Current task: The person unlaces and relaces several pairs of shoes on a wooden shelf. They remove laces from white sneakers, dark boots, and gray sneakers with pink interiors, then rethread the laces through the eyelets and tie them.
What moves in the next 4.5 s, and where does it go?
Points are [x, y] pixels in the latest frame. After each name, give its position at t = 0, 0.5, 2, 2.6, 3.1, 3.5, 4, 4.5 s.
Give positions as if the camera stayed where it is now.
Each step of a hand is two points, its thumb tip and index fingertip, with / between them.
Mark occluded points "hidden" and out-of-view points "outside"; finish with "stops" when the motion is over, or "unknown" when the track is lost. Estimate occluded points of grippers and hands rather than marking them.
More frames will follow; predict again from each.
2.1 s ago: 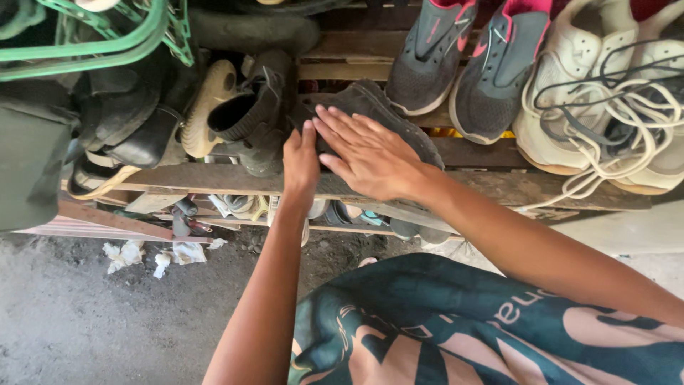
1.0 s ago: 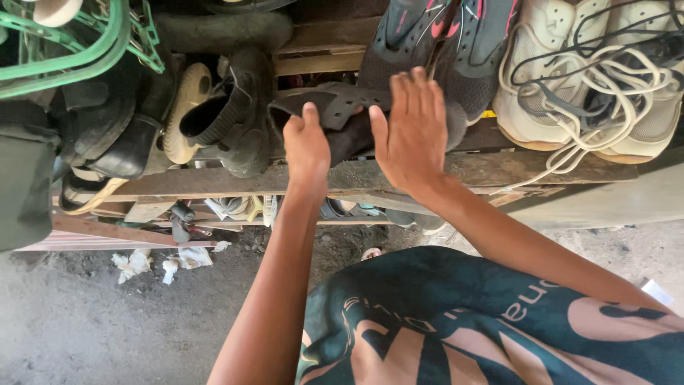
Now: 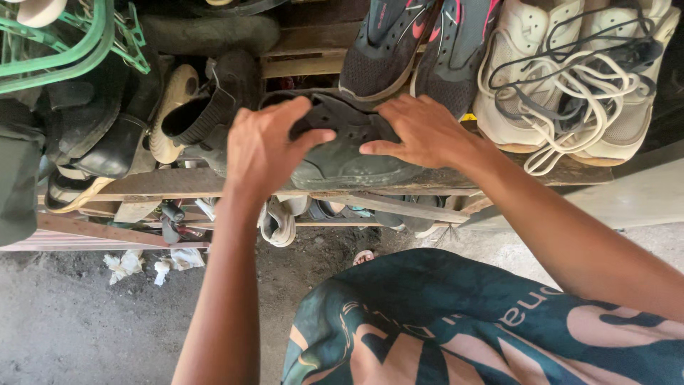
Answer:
dark ankle boot: [342, 144] [346, 162] [324, 138] [291, 96] [289, 60] stops
dark ankle boot: [214, 107] [214, 107] [214, 107] [214, 107] [218, 109] [252, 157] [372, 170] [366, 147]
left hand: [332, 136]/[306, 115] [364, 139]/[344, 151] [284, 102]/[305, 106] [288, 56]/[292, 74] [229, 125]/[204, 110] [271, 151]/[262, 143] [416, 126]/[399, 121] [379, 99]/[361, 91]
right hand: [370, 155]/[390, 117] [379, 149]/[380, 109] [321, 113]/[312, 61] [317, 185]/[321, 117] [317, 195]/[294, 156] [309, 186]/[301, 137] [391, 170]/[393, 133] [374, 150]/[386, 99]

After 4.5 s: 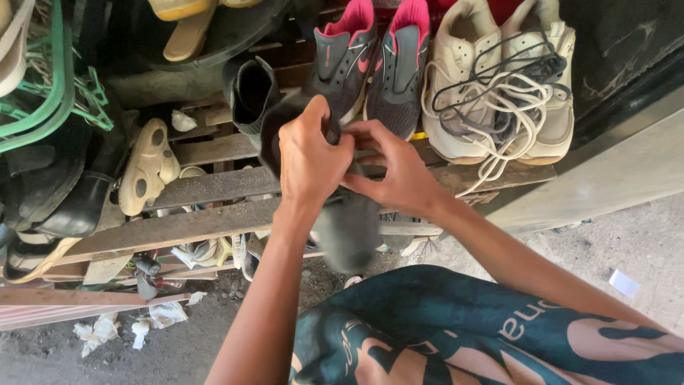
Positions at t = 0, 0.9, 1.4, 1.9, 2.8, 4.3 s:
dark ankle boot: [331, 182] [357, 185] [356, 176] [359, 166] [355, 176] [345, 175]
black boot lace: [347, 171] [353, 166] [364, 162] [363, 151] [351, 168] [374, 165]
left hand: [342, 131]/[324, 126] [339, 126]/[335, 132] [337, 112]/[332, 115] [320, 152]/[357, 106] [331, 153]/[305, 135] [324, 159]/[309, 170]
right hand: [344, 178]/[349, 130] [352, 137]/[361, 135] [404, 166]/[397, 180] [365, 160]/[365, 141] [360, 166]/[364, 151] [397, 147]/[395, 140]

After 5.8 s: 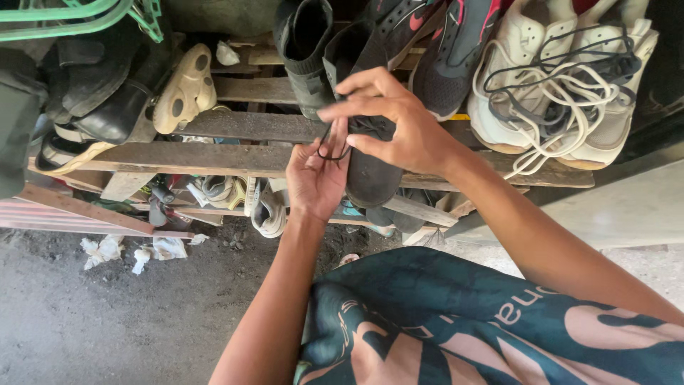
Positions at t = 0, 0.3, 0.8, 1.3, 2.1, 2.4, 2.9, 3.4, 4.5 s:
dark ankle boot: [366, 123] [366, 123] [366, 123] [366, 123] [366, 123] [366, 123] [366, 123] [372, 116] [372, 109]
black boot lace: [340, 141] [349, 127] [375, 130] [375, 125] [366, 127] [372, 126] [368, 131] [376, 132] [375, 136]
left hand: [316, 143]/[323, 145] [321, 106]/[344, 126] [342, 110]/[343, 116] [296, 118]/[306, 147] [282, 133]/[283, 132] [349, 119]/[344, 115] [304, 141]/[261, 137] [365, 132]/[359, 128] [375, 148]/[365, 119]
right hand: [366, 140]/[348, 117] [374, 107]/[361, 96] [396, 148]/[413, 145] [413, 117]/[410, 111] [454, 97]/[457, 90] [397, 114]/[400, 105] [504, 88]/[510, 90] [391, 148]/[388, 140] [373, 140]/[378, 133]

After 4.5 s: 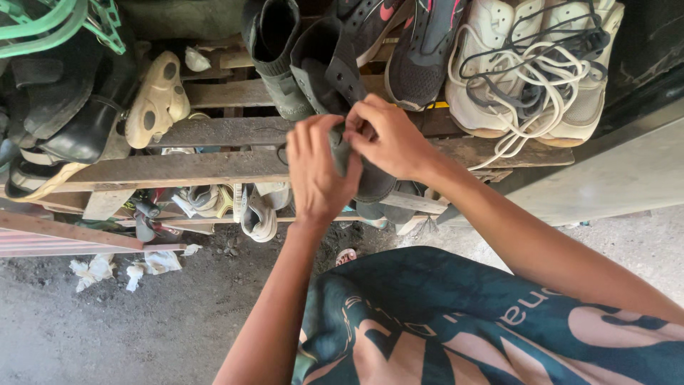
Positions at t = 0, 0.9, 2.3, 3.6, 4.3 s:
dark ankle boot: [340, 107] [347, 107] [349, 109] [383, 116] [347, 115]
black boot lace: [347, 134] [489, 124] [415, 149] [571, 54] [567, 74]
left hand: [349, 146]/[334, 118] [370, 135]/[363, 116] [360, 148]/[365, 141] [403, 69]/[433, 31] [298, 106]/[291, 67]
right hand: [346, 138]/[350, 130] [624, 117]/[635, 131] [428, 112]/[427, 122] [560, 71]/[561, 57] [344, 194]/[381, 107]

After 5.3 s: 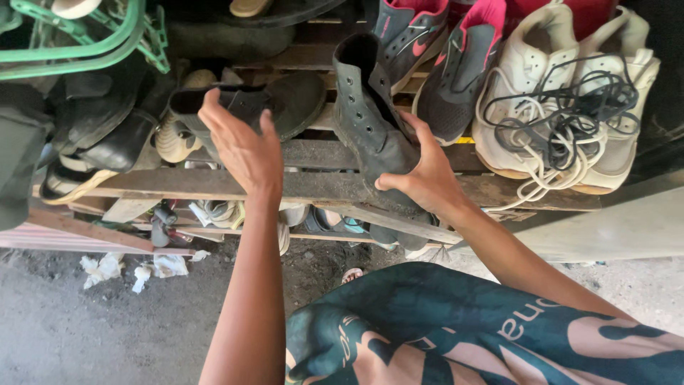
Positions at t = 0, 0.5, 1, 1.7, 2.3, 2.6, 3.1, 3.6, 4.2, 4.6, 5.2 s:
dark ankle boot: [254, 110] [258, 118] [272, 122] [250, 95] [248, 84] [249, 83] [268, 88] stops
dark ankle boot: [374, 123] [384, 119] [357, 80] [306, 96] [313, 95] [313, 87] [328, 81] stops
gray sneaker with pink interior: [411, 37] [411, 37] [411, 37] [411, 37] [411, 37] [411, 37] [411, 37] [433, 37] [426, 39] [444, 58] [472, 89]
gray sneaker with pink interior: [457, 73] [457, 73] [457, 73] [457, 73] [457, 73] [457, 73] [457, 73] [501, 56] [492, 38] outside [400, 89]
left hand: [267, 113]/[211, 93] [239, 98]/[230, 106] [225, 67]/[229, 77] [296, 132]/[230, 115] [313, 118]/[236, 116] [313, 121]/[241, 115] [331, 120]/[300, 90] [411, 98]/[381, 28] [420, 113]/[381, 76] [443, 140]/[410, 111] [407, 187]/[411, 181]
right hand: [379, 184]/[399, 111] [393, 171]/[414, 101] [366, 148]/[396, 53] [316, 165]/[337, 104] [336, 217]/[317, 178] [338, 173]/[317, 135] [369, 189]/[360, 187] [491, 87]/[558, 25] [438, 101]/[508, 79] [441, 92]/[503, 37] [386, 157]/[419, 103]

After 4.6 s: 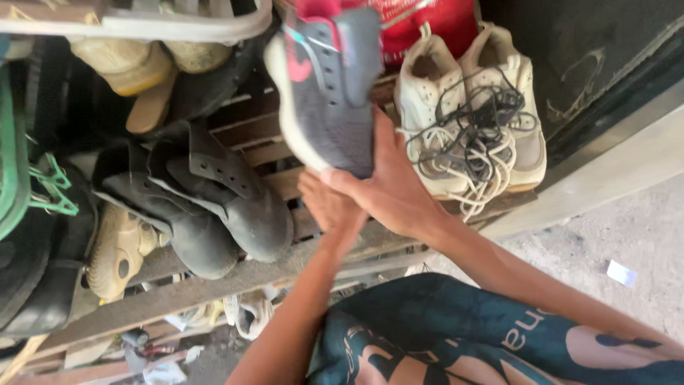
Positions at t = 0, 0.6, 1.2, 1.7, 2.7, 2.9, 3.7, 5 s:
gray sneaker with pink interior: [331, 120] [365, 140] [348, 148] [352, 104] stops
gray sneaker with pink interior: [326, 91] [291, 179] [295, 178] [312, 180] [317, 175] stops
black boot lace: [479, 123] [479, 123] [479, 123] [479, 123] [479, 123] [479, 123] [479, 123] [458, 119]
gray shoelace: [449, 155] [449, 155] [449, 155] [449, 155] [467, 151] [462, 157] [466, 150] [413, 152]
tangle of white and black shoelaces: [472, 166] [472, 166] [472, 166] [472, 166] [472, 166] [472, 166] [496, 165] [477, 170]
left hand: [365, 182]/[325, 167] [344, 250]/[344, 242] [339, 211]/[272, 178] [345, 194]/[302, 176] [432, 177]/[428, 156] [429, 167]/[430, 157] [435, 160]/[433, 152] [376, 141]/[379, 150]
right hand: [324, 175]/[364, 99] [312, 230]/[324, 166] [357, 218]/[344, 167] [392, 184]/[382, 177] [448, 180]/[447, 148] [446, 166]/[441, 151] [477, 119]/[475, 112] [462, 137]/[477, 117]

